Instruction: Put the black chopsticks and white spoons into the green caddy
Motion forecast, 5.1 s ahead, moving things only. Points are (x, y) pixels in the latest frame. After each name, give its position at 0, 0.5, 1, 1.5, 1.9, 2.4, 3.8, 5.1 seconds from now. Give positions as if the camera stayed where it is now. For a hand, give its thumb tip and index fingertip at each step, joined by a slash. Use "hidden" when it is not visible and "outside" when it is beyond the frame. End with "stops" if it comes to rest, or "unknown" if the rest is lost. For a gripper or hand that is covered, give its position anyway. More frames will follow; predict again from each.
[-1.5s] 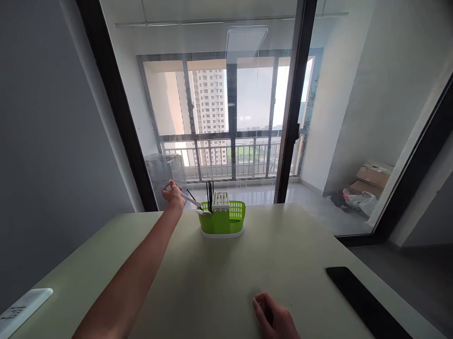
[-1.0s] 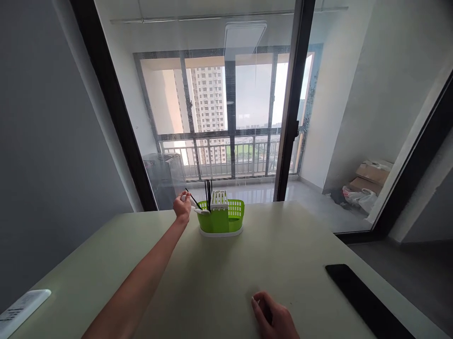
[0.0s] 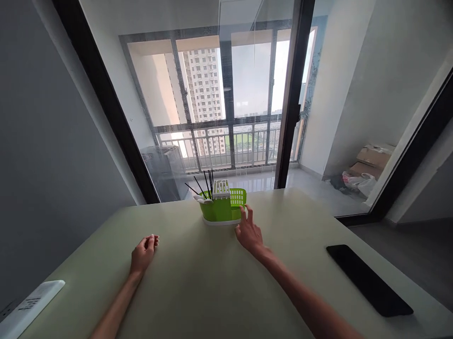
green plastic caddy: (224, 206) (233, 203) (266, 199) stops
left hand: (155, 235)/(158, 238) (157, 237)/(161, 240) (156, 239)/(160, 242) (157, 239)/(161, 241) (160, 240)/(164, 243) (165, 242)/(166, 243) stops
right hand: (242, 228)/(239, 209) (254, 223)/(247, 204) (289, 217)/(282, 200) (252, 242)/(254, 231) (254, 242)/(254, 230) stops

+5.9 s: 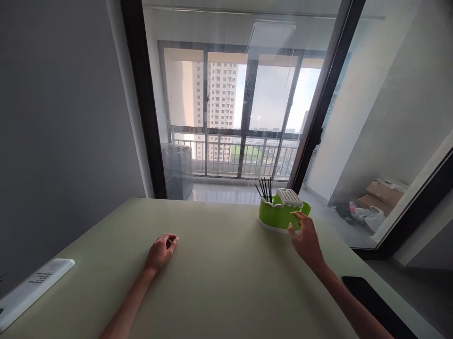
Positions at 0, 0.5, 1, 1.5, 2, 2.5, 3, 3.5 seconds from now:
green plastic caddy: (282, 213) (280, 214) (278, 215) (272, 218) (260, 222) (239, 227) stops

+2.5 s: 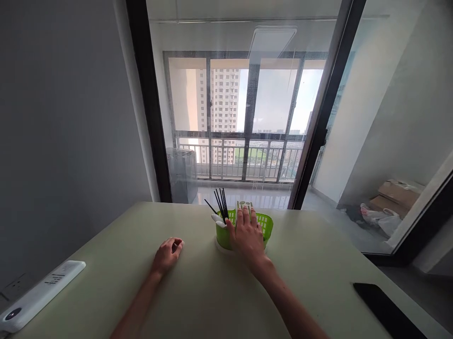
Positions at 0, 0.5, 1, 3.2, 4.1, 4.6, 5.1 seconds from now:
bunch of black chopsticks: (222, 204) (222, 204) (222, 204) (174, 215) (139, 273) (168, 272) (168, 272)
bunch of white spoons: (219, 221) (219, 221) (219, 221) (219, 221) (219, 221) (219, 221) (231, 221)
left hand: (183, 243)/(183, 245) (183, 244)/(183, 246) (183, 243)/(183, 246) (168, 178)/(170, 179) (166, 232)/(164, 231) (207, 216)/(208, 208) (239, 226)/(236, 223)
right hand: (228, 221)/(237, 210) (229, 224)/(234, 212) (237, 225)/(235, 212) (276, 241)/(274, 237) (276, 245)/(275, 242) stops

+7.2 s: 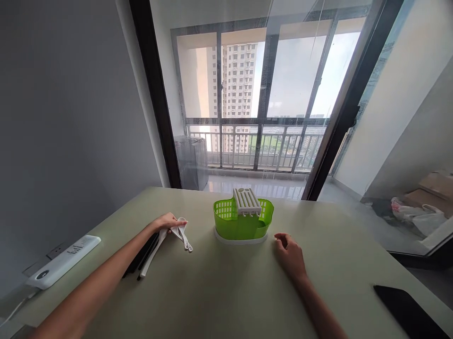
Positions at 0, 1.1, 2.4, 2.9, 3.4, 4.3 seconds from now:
green plastic caddy: (243, 218) (243, 218) (188, 196) (179, 195) stops
left hand: (189, 225)/(176, 231) (204, 204)/(197, 197) (185, 186)/(186, 177) (196, 203)/(200, 193) (231, 248)/(234, 249) (230, 251)/(234, 252)

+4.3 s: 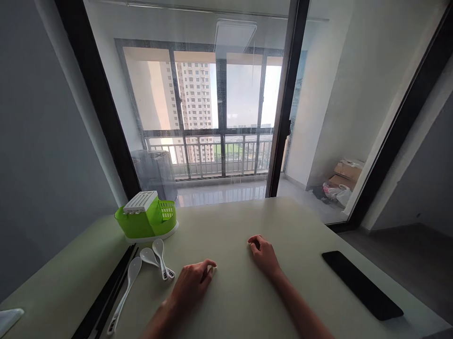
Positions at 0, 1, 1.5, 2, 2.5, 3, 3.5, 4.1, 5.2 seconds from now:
bunch of black chopsticks: (108, 294) (107, 293) (122, 285) (139, 277) (158, 267) (212, 270) (212, 285) (209, 286) (207, 302)
bunch of white spoons: (148, 265) (148, 265) (148, 265) (148, 265) (148, 265) (148, 265) (148, 265) (148, 265) (144, 287)
left hand: (212, 271)/(216, 270) (110, 306)/(96, 296) unknown
right hand: (252, 244)/(248, 245) (254, 249)/(250, 249) (254, 250)/(251, 250) (253, 251)/(251, 251) (241, 253)/(238, 253) (215, 241)/(216, 244) (211, 246)/(214, 240) (207, 257)/(208, 244) (153, 284)/(162, 284)

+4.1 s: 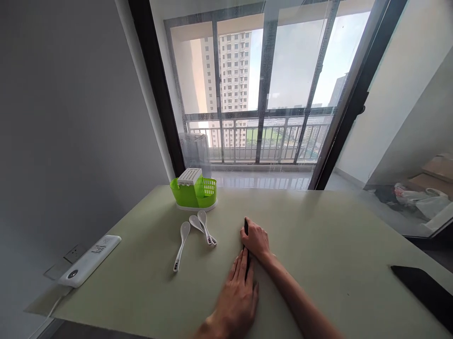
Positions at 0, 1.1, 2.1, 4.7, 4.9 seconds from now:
bunch of black chopsticks: (248, 252) (245, 261) stops
bunch of white spoons: (195, 234) (193, 238) (252, 240) (291, 261) (291, 261)
left hand: (256, 285)/(257, 257) (196, 262)/(190, 246) (191, 263)/(189, 255) (211, 252)/(208, 262) (224, 261)/(221, 270)
right hand: (244, 228)/(245, 217) (199, 238)/(205, 240) (256, 255)/(264, 269) (346, 300)/(344, 299) (344, 303)/(343, 300)

